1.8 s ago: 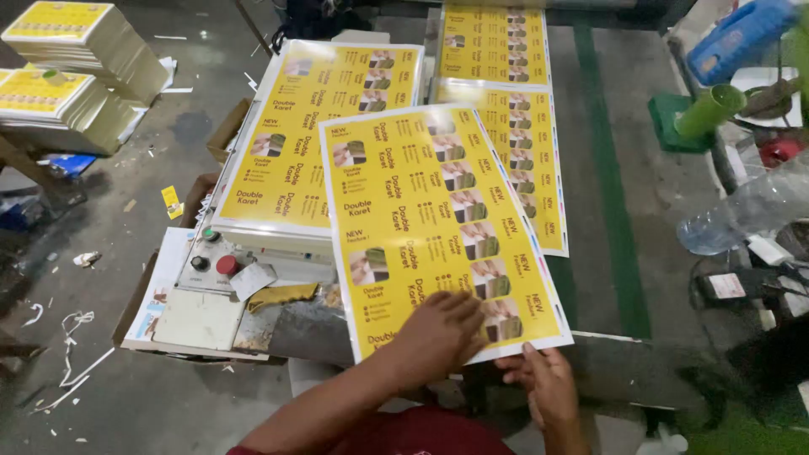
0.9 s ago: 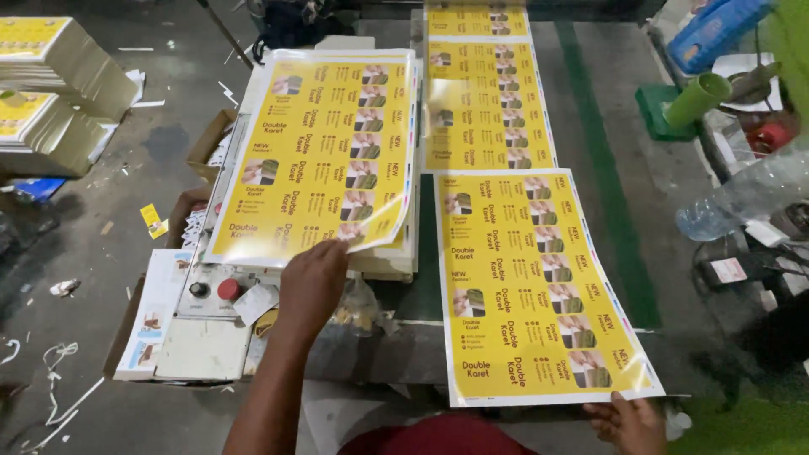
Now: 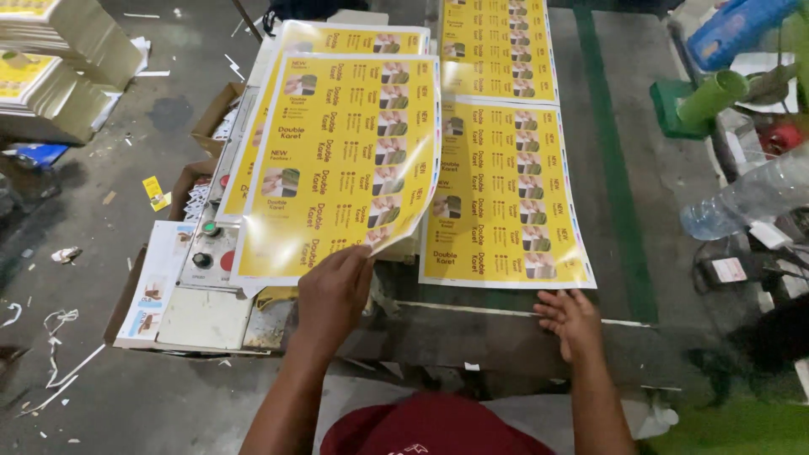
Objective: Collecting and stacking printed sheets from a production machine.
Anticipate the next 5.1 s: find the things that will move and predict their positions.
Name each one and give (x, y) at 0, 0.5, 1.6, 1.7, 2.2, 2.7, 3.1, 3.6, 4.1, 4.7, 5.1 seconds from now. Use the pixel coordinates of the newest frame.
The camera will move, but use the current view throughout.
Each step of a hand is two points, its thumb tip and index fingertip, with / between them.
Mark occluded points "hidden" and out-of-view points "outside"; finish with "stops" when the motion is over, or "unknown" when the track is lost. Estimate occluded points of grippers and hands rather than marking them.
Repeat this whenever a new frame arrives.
yellow printed sheet: (344, 158) (454, 219) (522, 247) (511, 235) (519, 81) stops
yellow printed sheet: (348, 40) (348, 40) (355, 123) (349, 131) (366, 160) (446, 214) (518, 241) (540, 249) (505, 224) (522, 74) (522, 74)
yellow printed sheet: hidden hidden hidden hidden (340, 116) (340, 116) (340, 116) (361, 119) (352, 138) (403, 183) (451, 209)
left hand: (373, 259)/(371, 256) (509, 337)/(511, 311) (371, 225)/(370, 211) (374, 228)/(370, 216) (407, 273)/(410, 256) (512, 343)/(503, 313) (382, 237)/(377, 211) (375, 220)/(374, 206) (390, 240)/(389, 225) (464, 293)/(462, 284) (497, 334)/(497, 305)
right hand: (563, 293)/(571, 289) (512, 337)/(496, 326) (572, 364)/(565, 365) (561, 351)/(555, 352) (556, 335)/(554, 320) (525, 324)/(513, 318) (587, 352)/(580, 341) (592, 370)/(589, 363) (567, 342)/(562, 340) (519, 339)/(512, 321) (522, 326)/(511, 314)

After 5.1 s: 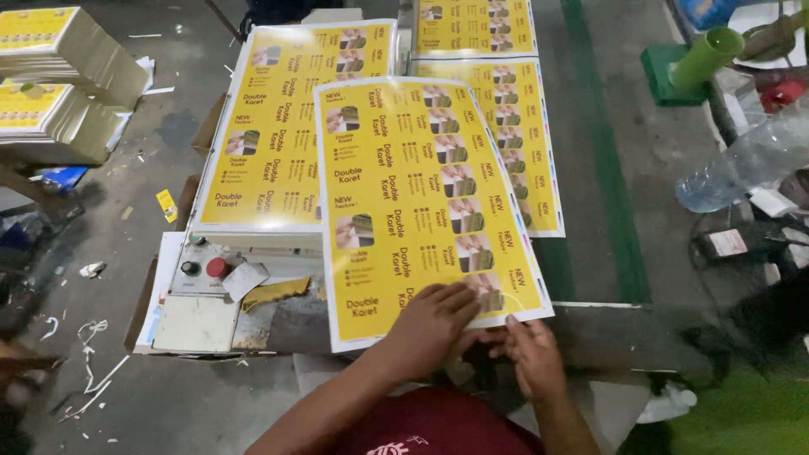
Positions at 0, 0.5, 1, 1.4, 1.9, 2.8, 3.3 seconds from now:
yellow printed sheet: (423, 209) (512, 244) (512, 251) (484, 219) (477, 80) stops
yellow printed sheet: (281, 124) (281, 124) (314, 132) (312, 156) (368, 204) (519, 253) (503, 255)
yellow printed sheet: hidden hidden hidden (303, 39) (303, 39) (303, 39) (309, 134)
left hand: (477, 333)/(476, 304) (378, 241)/(339, 206) (334, 218)/(333, 209) (353, 249)/(352, 237) (447, 314)/(443, 305) (356, 246)/(324, 211) (324, 232)/(323, 226)
right hand: (513, 323)/(502, 311) (593, 357)/(587, 346) (592, 367)/(587, 362) (554, 325)/(550, 320) (525, 345)/(517, 328) (594, 364)/(586, 356) (583, 362)/(577, 370)

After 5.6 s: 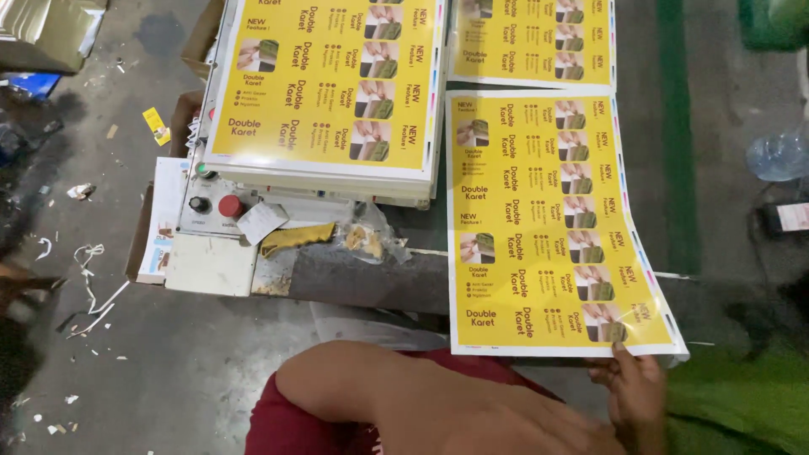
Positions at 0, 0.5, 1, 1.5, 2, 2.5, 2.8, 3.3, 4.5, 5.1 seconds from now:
yellow printed sheet: (546, 221) (516, 156) outside outside outside outside outside outside outside hidden
yellow printed sheet: (329, 73) (329, 73) (329, 73) (326, 70) (428, 138) (543, 189) (531, 182) outside stops
yellow printed sheet: hidden hidden hidden hidden (322, 22) (322, 22) (339, 43) (345, 61) (558, 200) (533, 184)
yellow printed sheet: hidden hidden hidden hidden hidden hidden hidden outside (326, 56) (340, 79)
right hand: (619, 346)/(612, 340) (595, 274)/(591, 270) (583, 300)/(586, 280) (543, 294)/(539, 274) (481, 273)/(473, 256) (587, 304)/(581, 301) (568, 290)/(562, 285) (558, 259)/(561, 246) (594, 319)/(589, 312) (560, 302)/(559, 295)

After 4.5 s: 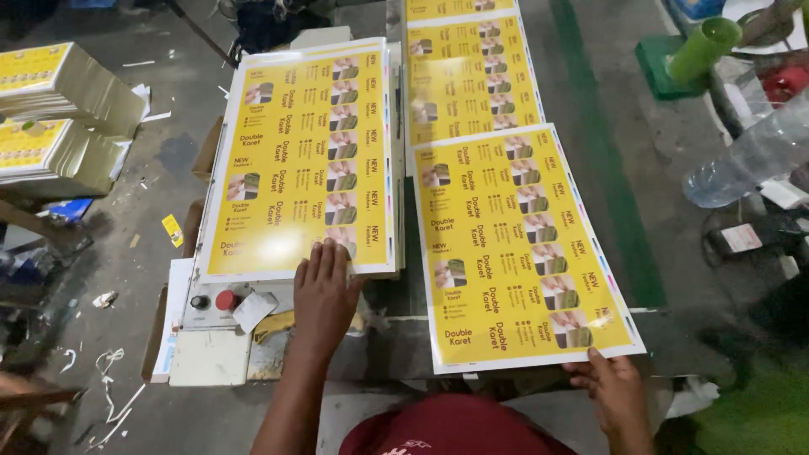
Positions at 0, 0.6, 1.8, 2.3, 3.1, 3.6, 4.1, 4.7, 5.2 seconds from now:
yellow printed sheet: (516, 246) (490, 236) (451, 61) (451, 61) (451, 61) (451, 61) (451, 61) hidden hidden
yellow printed sheet: (307, 158) (317, 177) (469, 251) (516, 259) (481, 220) (458, 105) stops
yellow printed sheet: hidden (306, 66) (306, 66) (309, 160) (311, 188) (371, 234) (445, 254) (507, 260) (481, 242)
yellow printed sheet: hidden hidden hidden hidden (268, 164) (268, 164) (268, 164) (303, 167) (307, 192)
left hand: (361, 279)/(338, 247) (346, 271)/(342, 254) (375, 274)/(358, 246) (352, 277)/(342, 255) (357, 277)/(352, 264) (460, 320)/(456, 307) (404, 291)/(394, 265) (348, 281)/(341, 258) (353, 275)/(349, 260)
right hand: (594, 353)/(589, 347) (559, 341)/(557, 334) (570, 337)/(562, 331) (600, 358)/(593, 354) (550, 311)/(547, 303) (501, 344)/(490, 324) (557, 340)/(547, 332) (597, 367)/(592, 363) (553, 343)/(550, 335)

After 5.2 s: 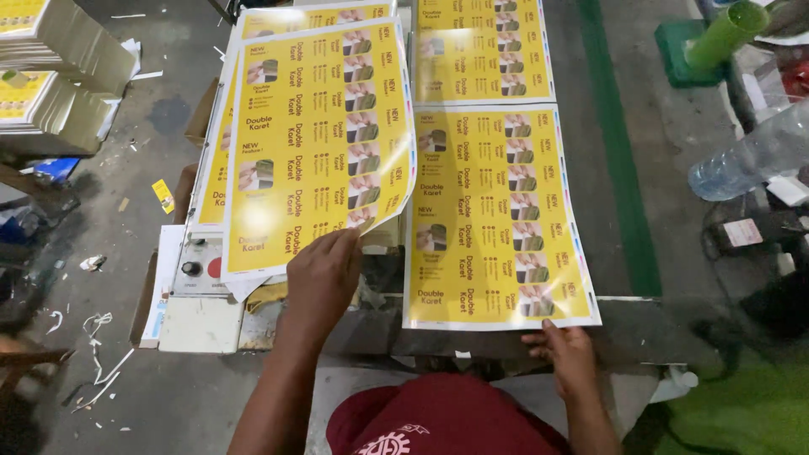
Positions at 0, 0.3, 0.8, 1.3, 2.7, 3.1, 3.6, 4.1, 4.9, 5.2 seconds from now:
yellow printed sheet: (496, 215) (478, 54) (478, 54) (478, 54) (478, 54) (478, 54) (478, 54) hidden hidden hidden
yellow printed sheet: (322, 145) (327, 165) (408, 236) (502, 228) (470, 54) stops
yellow printed sheet: (310, 18) (310, 18) (310, 18) (310, 18) (298, 128) (284, 133) (372, 236) (497, 238) (483, 195) (463, 56)
yellow printed sheet: hidden hidden hidden hidden hidden (367, 198) (367, 198) (302, 141) (306, 148) (337, 181)
left hand: (356, 245)/(353, 230) (371, 262)/(370, 246) (496, 338)/(493, 318) (384, 248)/(359, 217) (338, 216)/(329, 220) (328, 210)/(327, 211) (475, 329)/(470, 305) (350, 264)/(341, 228) (339, 240)/(337, 232) (393, 284)/(393, 267)
right hand: (549, 325)/(546, 318) (556, 309)/(555, 293) (509, 326)/(499, 318) (585, 338)/(577, 332) (559, 319)/(559, 301) (522, 317)/(518, 297) (512, 307)/(503, 297) (604, 349)/(597, 347) (567, 289)/(570, 279) (540, 317)/(536, 298)

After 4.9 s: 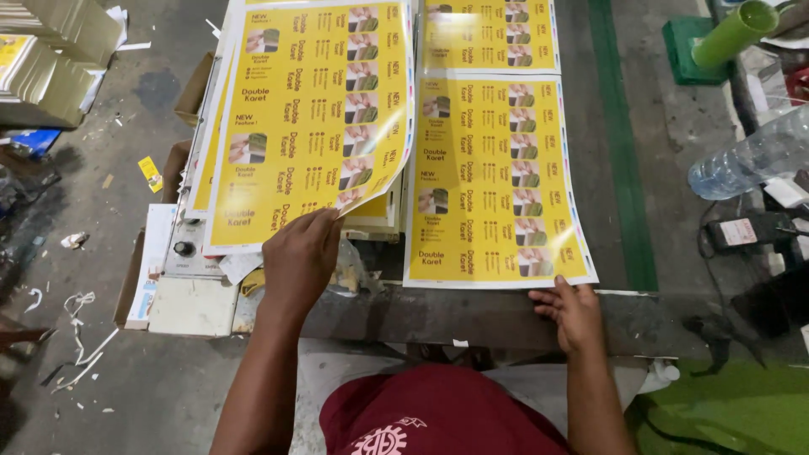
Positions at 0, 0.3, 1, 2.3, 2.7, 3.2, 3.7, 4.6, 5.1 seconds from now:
yellow printed sheet: (493, 179) (496, 26) (496, 26) (496, 26) (496, 26) hidden hidden hidden hidden
yellow printed sheet: (313, 124) (347, 158) (469, 214) (487, 182) (495, 129) stops
yellow printed sheet: hidden (273, 27) (273, 27) (302, 119) (352, 149) (445, 203) (508, 239) (489, 180) (511, 144)
yellow printed sheet: hidden hidden hidden (360, 203) (360, 203) (360, 203) (325, 178) (310, 138) (379, 180)
left hand: (339, 223)/(337, 215) (392, 269)/(394, 252) (376, 234)/(361, 202) (306, 211)/(306, 209) (427, 269)/(428, 255) (400, 264)/(399, 257) (356, 265)/(354, 216) (300, 215)/(303, 208) (452, 291)/(456, 273)
right hand: (560, 282)/(564, 273) (534, 309)/(530, 290) (562, 318)/(557, 310) (543, 291)/(540, 285) (510, 308)/(503, 288) (556, 307)/(557, 290) (606, 359)/(602, 351) (555, 291)/(559, 280) (494, 310)/(490, 288)

